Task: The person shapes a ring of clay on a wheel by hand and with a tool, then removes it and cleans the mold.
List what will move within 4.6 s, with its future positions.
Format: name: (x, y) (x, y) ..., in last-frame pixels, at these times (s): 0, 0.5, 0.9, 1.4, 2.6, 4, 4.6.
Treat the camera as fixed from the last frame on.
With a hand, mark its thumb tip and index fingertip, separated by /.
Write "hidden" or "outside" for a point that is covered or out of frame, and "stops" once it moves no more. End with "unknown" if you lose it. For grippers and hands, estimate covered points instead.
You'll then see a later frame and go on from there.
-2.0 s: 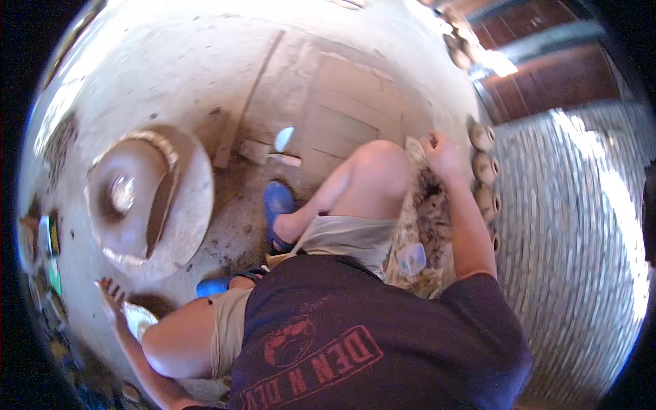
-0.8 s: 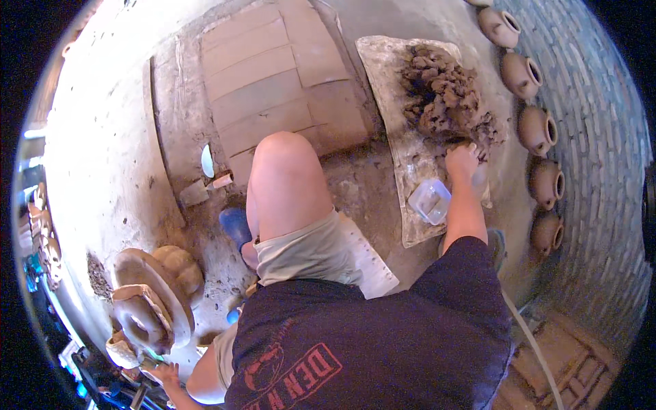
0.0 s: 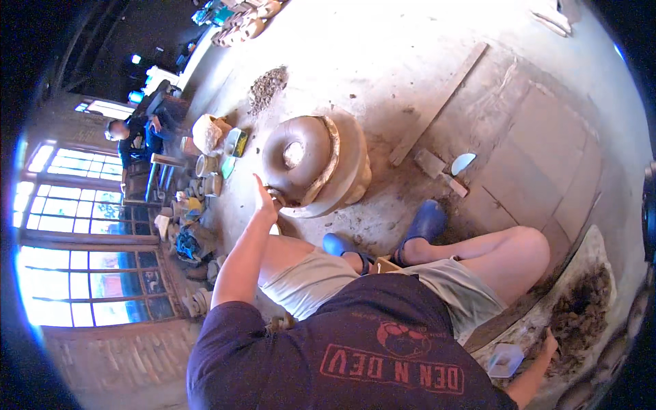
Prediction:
clay ring in plaster mold: (297, 159) (297, 159) (297, 159) (297, 159) (288, 169) (268, 164) (284, 165)
round pottery wheel: (316, 166) (316, 166) (316, 166) (316, 166) (307, 174) (272, 169) (293, 171)
small lump of clay: (554, 333) (435, 188) (331, 247) (317, 219) (247, 194) (292, 208) (249, 195)
left hand: (253, 172)/(279, 184) (290, 185)/(291, 178) (335, 220)/(341, 247) (321, 216)/(329, 224) (248, 187)/(251, 188) (295, 200)/(307, 211) (251, 184)/(253, 189)
right hand: (552, 328)/(548, 331) (434, 200)/(438, 202) (334, 248)/(340, 232) (322, 223)/(319, 210) (312, 130)/(313, 127) (296, 214)/(297, 205) (319, 135)/(320, 130)

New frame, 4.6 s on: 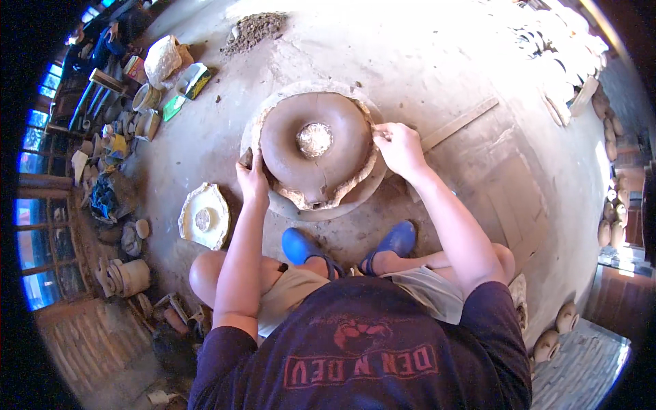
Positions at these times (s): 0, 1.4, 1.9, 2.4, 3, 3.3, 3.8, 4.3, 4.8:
clay ring in plaster mold: (316, 146) (315, 141) (315, 141) (316, 139) (318, 139) (317, 138) (317, 138) (317, 133) (313, 131)
small lump of clay: (246, 160) (270, 190) (328, 205) (250, 166) (260, 177) (281, 199) (338, 222) (274, 189) (291, 193)
left hand: (257, 149)/(251, 153) (287, 182)/(288, 182) (336, 206)/(339, 211) (261, 157)/(257, 160) (272, 170)/(259, 167) (293, 191)/(294, 192) (352, 226)/(351, 232) (285, 181)/(282, 181) (307, 191)/(300, 188)
right hand: (379, 136)/(378, 129) (351, 192)/(354, 173) (345, 216)/(346, 209) (377, 138)/(378, 136) (378, 171)/(372, 166) (373, 193)/(370, 178) (353, 236)/(353, 223) (380, 137)/(381, 130) (370, 125)/(367, 119)

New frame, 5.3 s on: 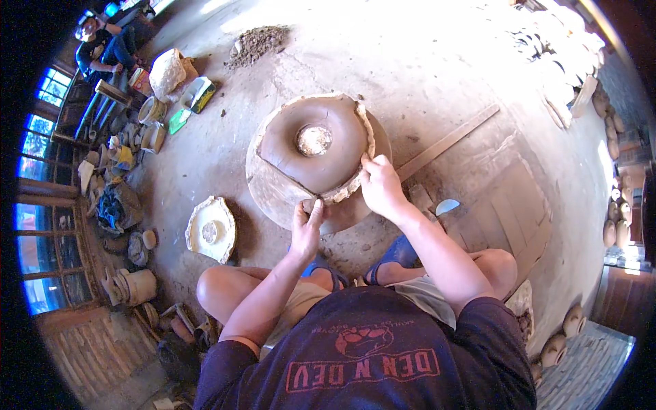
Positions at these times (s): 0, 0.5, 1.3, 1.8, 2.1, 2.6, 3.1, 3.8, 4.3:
small lump of clay: (309, 206) (342, 241) (243, 159) (246, 165) (247, 174) (278, 192) (327, 220) (253, 186) (261, 196)
left hand: (319, 203)/(320, 203) (346, 223)/(357, 237) (247, 148)/(249, 151) (252, 158)/(249, 159) (252, 166)/(251, 167) (280, 192)/(283, 198) (333, 217)/(339, 223) (263, 178)/(258, 179) (269, 188)/(263, 188)
right hand: (365, 173)/(364, 161) (351, 243)/(353, 233) (370, 136)/(370, 130) (365, 158)/(364, 149) (361, 168)/(360, 160) (335, 208)/(337, 189) (336, 228)/(337, 218) (364, 134)/(363, 133) (362, 158)/(362, 153)

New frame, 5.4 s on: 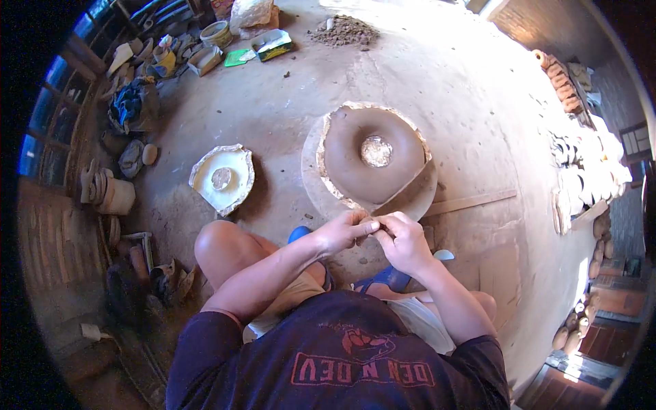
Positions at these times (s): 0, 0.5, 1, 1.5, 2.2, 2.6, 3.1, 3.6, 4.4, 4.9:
clay ring in plaster mold: (373, 153) (371, 158) (367, 148) (372, 154) (380, 162) (379, 168) (382, 166) (368, 162) (361, 154) (366, 153)
small lump of clay: (367, 220) (325, 194) (315, 182) (317, 164) (316, 169) (315, 174) (304, 142) (297, 168) (298, 153) (299, 144)
light blue half-moon scraper: (443, 255) (443, 255) (443, 255) (443, 255) (443, 255) (443, 255) (443, 255) (438, 253) (448, 235) (421, 189)
left hand: (377, 222)/(375, 233) (332, 188)/(321, 185) (324, 177)/(318, 178) (326, 158)/(325, 157) (327, 164)/(321, 162) (325, 166)/(319, 166) (316, 137)/(308, 136) (293, 151)/(302, 155) (304, 132)/(300, 133) (312, 136)/(308, 141)
right hand: (377, 230)/(377, 222) (392, 162)/(392, 156) (369, 144)/(370, 142) (374, 151)/(372, 149) (389, 167)/(388, 168) (390, 178)/(378, 175) (419, 164)/(415, 165) (455, 247)/(455, 243) (449, 238)/(452, 240) (429, 192)/(425, 198)

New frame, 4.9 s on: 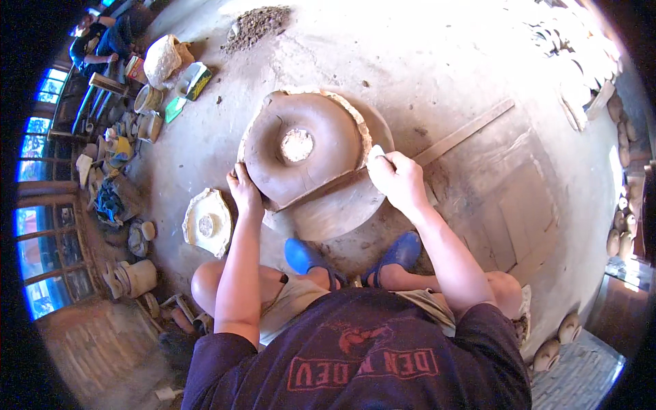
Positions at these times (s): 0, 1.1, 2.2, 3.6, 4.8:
light blue half-moon scraper: (379, 155) (371, 140) (367, 125) (366, 108) (371, 131)
left hand: (239, 161)/(243, 165) (240, 155)/(246, 157) (248, 119)/(252, 122) (267, 92)/(263, 97) (257, 103)/(254, 107)
right hand: (379, 160)/(381, 167) (370, 143)/(376, 152) (365, 126)/(374, 139) (364, 109)/(375, 124) (368, 135)/(374, 141)

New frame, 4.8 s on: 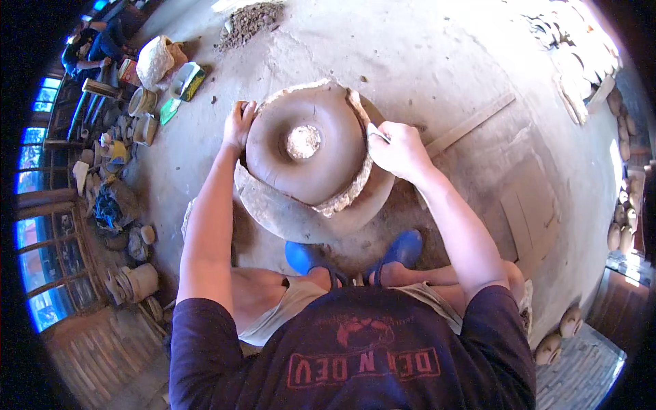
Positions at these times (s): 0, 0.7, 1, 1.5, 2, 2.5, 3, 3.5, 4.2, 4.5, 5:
clay ring in plaster mold: (306, 143) (306, 138) (304, 138) (304, 145) (300, 157) (308, 163) (313, 165) stops
small lump of clay: hidden hidden hidden hidden (270, 219) (219, 188) (232, 193) (243, 198) (256, 208) (262, 214) (273, 222)
light blue half-moon scraper: (375, 132) (373, 148) (372, 151) (387, 161) (421, 221) (383, 184) (385, 167) (381, 167) (385, 164) stops
left hand: (255, 104)/(251, 108) (238, 134)/(236, 136) (236, 147)/(234, 148) (247, 176)/(243, 180) (277, 210)/(277, 207) (228, 180)/(233, 182) (243, 176)/(248, 174) (250, 188)/(253, 186) (266, 203)/(265, 199) (276, 209)/(274, 205) (293, 217)/(290, 210)
right hand: (373, 137)/(378, 143) (371, 153)/(379, 159) (371, 156)/(379, 161) (385, 166)/(393, 171) (425, 225)/(426, 224) (387, 182)/(383, 189) (385, 170)/(386, 181) (382, 175)/(383, 183) (384, 170)/(386, 178) stops

